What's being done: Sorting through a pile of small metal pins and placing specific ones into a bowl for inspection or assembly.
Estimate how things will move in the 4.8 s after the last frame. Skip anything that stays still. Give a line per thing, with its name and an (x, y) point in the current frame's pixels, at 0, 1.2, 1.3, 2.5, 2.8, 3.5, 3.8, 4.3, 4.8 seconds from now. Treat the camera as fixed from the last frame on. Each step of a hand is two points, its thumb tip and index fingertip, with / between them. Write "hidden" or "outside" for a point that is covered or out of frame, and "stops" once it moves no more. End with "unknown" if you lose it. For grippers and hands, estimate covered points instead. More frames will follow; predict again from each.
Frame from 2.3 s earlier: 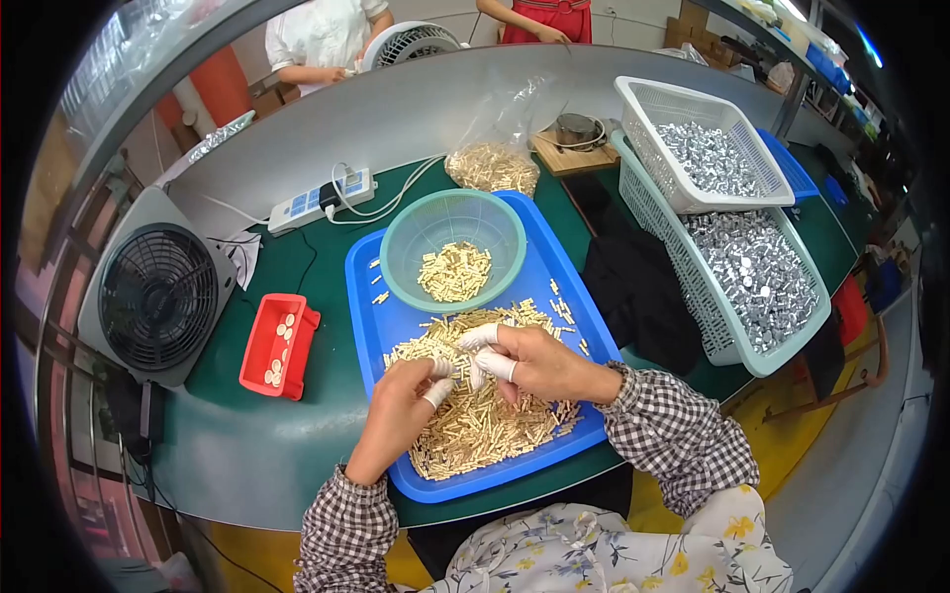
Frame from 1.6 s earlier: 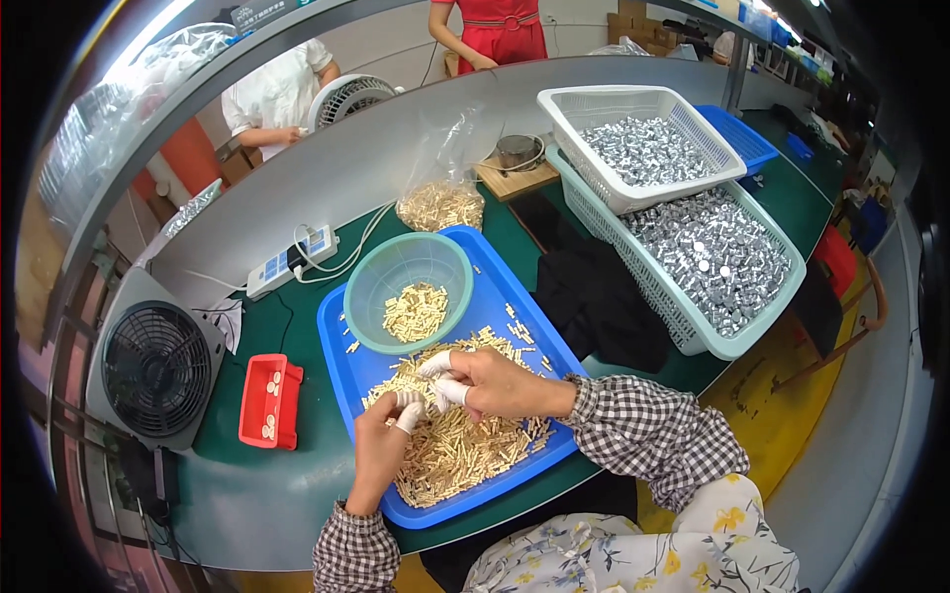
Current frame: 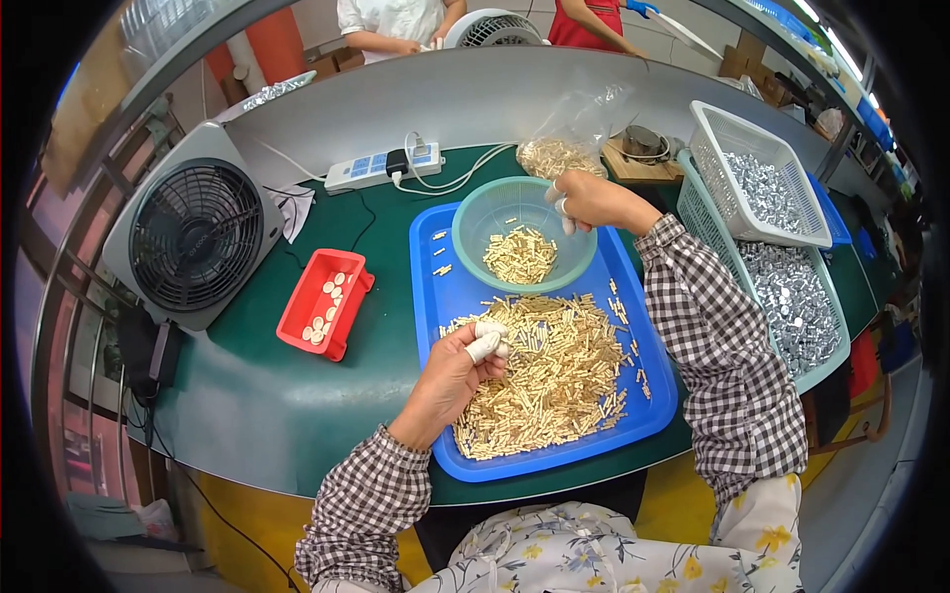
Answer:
thin metal needle: (555, 208) (518, 331) (518, 331) (529, 330) (529, 336) (521, 346) (518, 346) (515, 346) (522, 353)
small gold pins: hidden (496, 327) (496, 327) (522, 327) (522, 333) (509, 344) (509, 344) (508, 345) (515, 352)
left hand: (494, 338)/(502, 334) (478, 329)/(488, 322) (479, 329)/(489, 322) (487, 370)/(488, 360) (492, 367)/(491, 358) (492, 340)/(498, 330) (494, 340)/(500, 333) (495, 350)/(501, 341) (505, 355)/(508, 346)
right hand: (569, 209)/(553, 206) (540, 347)/(526, 332) (542, 345)/(528, 330) (544, 343)/(527, 328) (546, 348)/(527, 332) (546, 362)/(527, 345) (546, 366)/(527, 347) (548, 369)/(532, 352) (542, 366)/(524, 348)

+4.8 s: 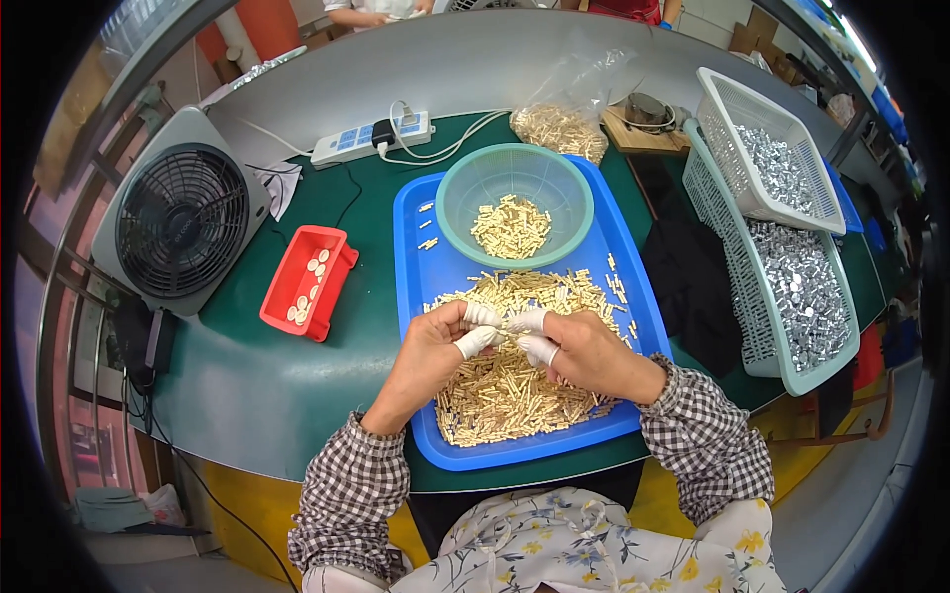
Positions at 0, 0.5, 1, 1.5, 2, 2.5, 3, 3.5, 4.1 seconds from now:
thin metal needle: (511, 334) (517, 327) (551, 264) (542, 198) (520, 304) (512, 317) (505, 320) (505, 321) (506, 329)
small gold pins: (503, 332) (507, 323) (544, 261) hidden hidden hidden hidden hidden hidden
left hand: (492, 335)/(496, 325) (499, 343)/(500, 329) (500, 370)/(498, 358) (493, 368)/(489, 357) (484, 325)/(489, 323) (464, 308)/(477, 304) (469, 310)/(479, 306) (473, 315)/(477, 309) (474, 320)/(476, 312)
right hand: (531, 348)/(513, 328) (533, 332)/(511, 312) (562, 272)/(547, 255) (549, 195)/(539, 183) (540, 307)/(520, 298) (534, 329)/(517, 317) (531, 338)/(519, 318) (529, 342)/(515, 319) (532, 341)/(514, 330)

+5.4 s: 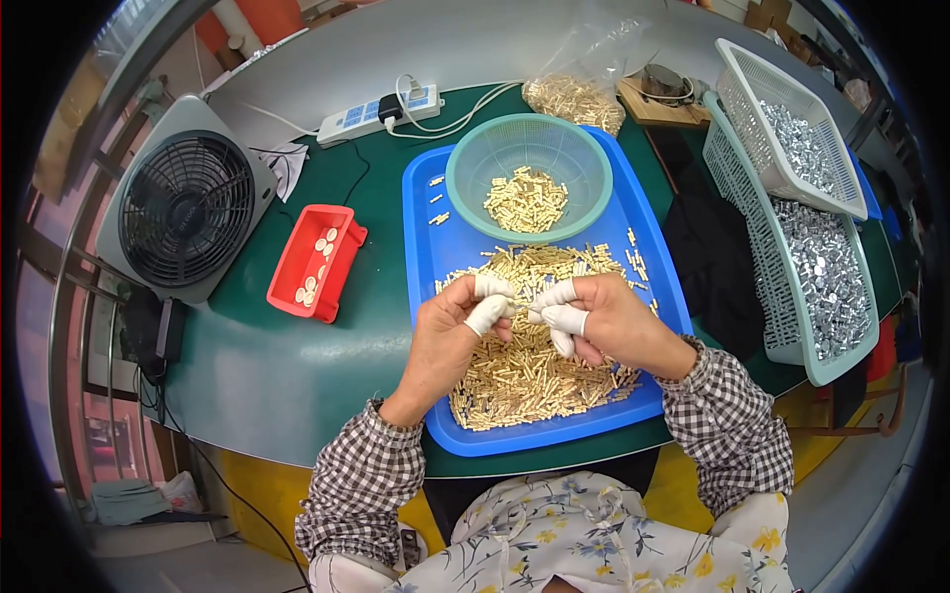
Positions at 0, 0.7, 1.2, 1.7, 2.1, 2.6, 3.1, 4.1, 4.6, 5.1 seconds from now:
thin metal needle: (528, 308) (530, 319) (541, 279) (530, 307) (530, 304) (526, 309) (530, 306) (584, 204) (576, 172) hidden
small gold pins: (518, 305) (525, 316) (536, 275) (517, 304) (518, 302) (515, 308) (517, 303) (573, 197) hidden hidden
left hand: (500, 303)/(504, 290) (520, 318)/(522, 309) (509, 333)/(513, 326) (491, 296)/(495, 289) (496, 301)/(502, 292) (497, 307)/(504, 298) (504, 308)/(502, 282) (495, 304)/(491, 272) (503, 326)/(505, 314) (504, 281)/(507, 265)
right hand: (546, 334)/(530, 320) (542, 324)/(524, 290) (556, 291)/(536, 271) (552, 321)/(531, 303) (552, 321)/(531, 302) (553, 328)/(536, 308) (550, 320)/(538, 303) (599, 214)/(577, 190) (589, 167)/(570, 157) (571, 162)/(554, 147)

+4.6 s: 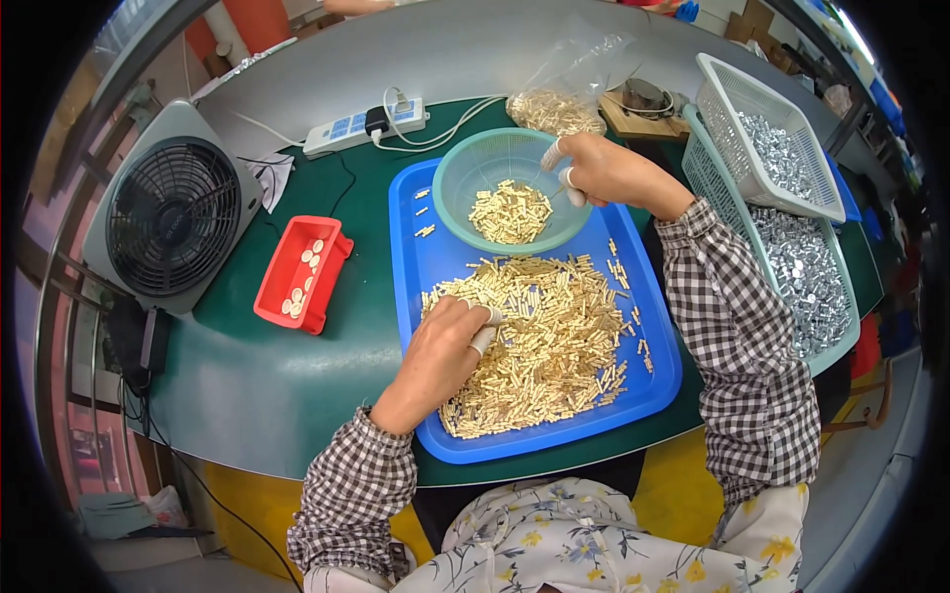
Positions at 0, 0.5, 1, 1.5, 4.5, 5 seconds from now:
thin metal needle: (558, 184) hidden hidden hidden hidden (510, 337)
left hand: (488, 334)/(490, 323) (489, 290)/(492, 274) (520, 194)/(520, 186) (497, 190)/(498, 178) (493, 382)/(508, 371) (454, 350)/(450, 334)
right hand: (571, 178)/(553, 169) (553, 174)/(536, 159) (531, 186)/(524, 162) (546, 181)/(533, 156) outside (545, 374)/(526, 383)

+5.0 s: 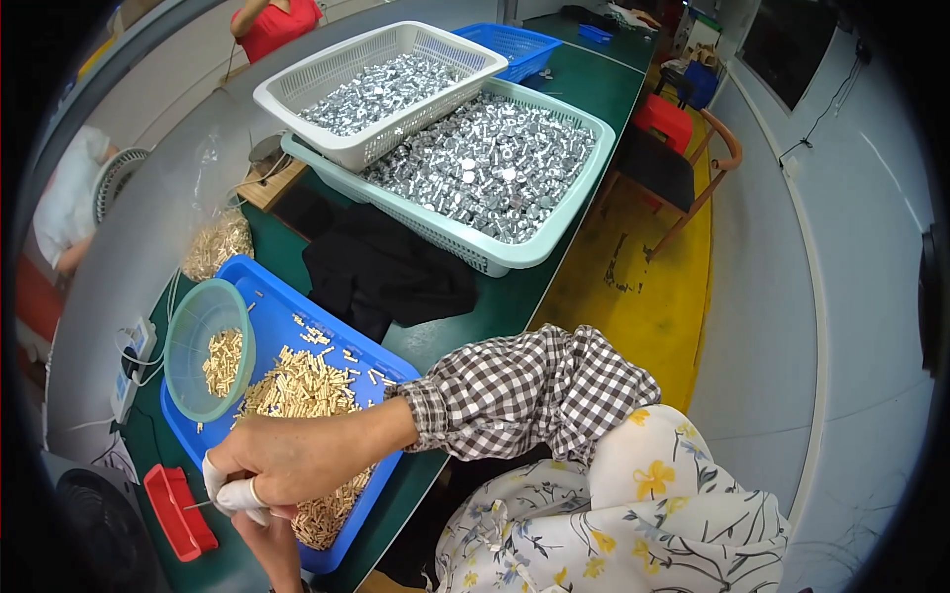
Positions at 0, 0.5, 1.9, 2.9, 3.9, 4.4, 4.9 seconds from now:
thin metal needle: (199, 504) (185, 444) (259, 451) stops
left hand: (270, 494)/(261, 485) (237, 478)/(241, 473) (235, 462)/(242, 448) (247, 462)/(246, 448) (239, 463)/(236, 445) (241, 462)/(235, 449) (244, 461)/(229, 443)
right hand: (236, 508)/(247, 515) (205, 438)/(207, 438) (281, 450)/(272, 443) (272, 457)/(273, 460) (284, 458)/(264, 454) (285, 451)/(271, 444) (272, 448)/(249, 440)

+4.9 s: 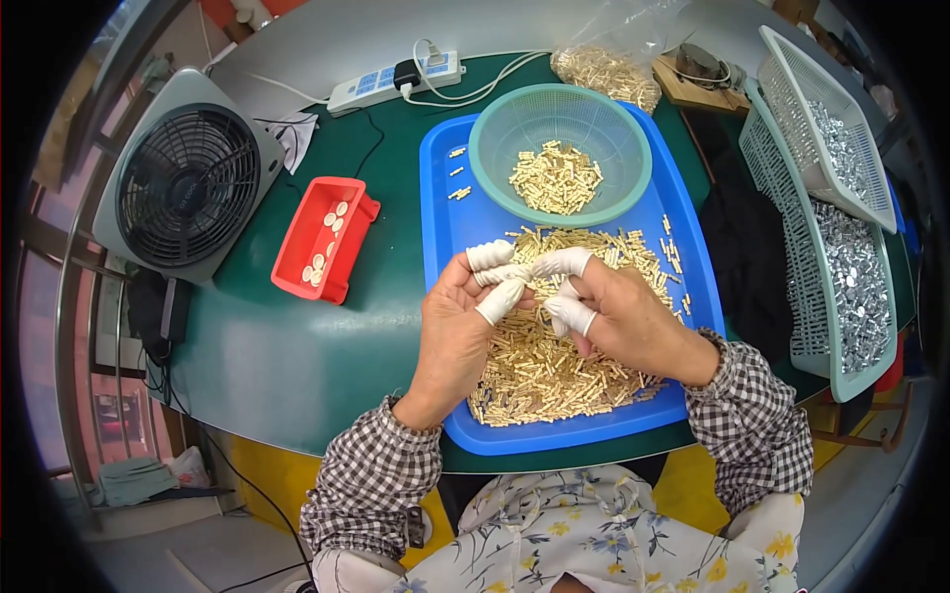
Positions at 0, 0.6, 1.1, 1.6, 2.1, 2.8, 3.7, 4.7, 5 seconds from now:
thin metal needle: (540, 298) (556, 267) (607, 166) (585, 154) (580, 149) (665, 236) (543, 287) stops
small gold pins: (531, 291) (546, 261) hidden hidden hidden hidden hidden hidden hidden
small gold pins: hidden hidden hidden hidden hidden (537, 307) (508, 272) (524, 281) (531, 281)
left hand: (511, 283)/(502, 248) (521, 286)/(512, 254) (538, 341)/(538, 329) (541, 331)/(535, 322) (545, 326)/(538, 319) (534, 299)/(528, 299) (486, 266)/(504, 264) (498, 269)/(513, 264) (507, 274)/(518, 263)
right hand: (561, 304)/(539, 271) (571, 273)/(546, 241) (627, 164)/(602, 143) (598, 140)/(584, 135) (597, 145)/(588, 153) (683, 226)/(673, 225) (565, 297)/(555, 282) (564, 309)/(555, 289) (563, 295)/(554, 284)

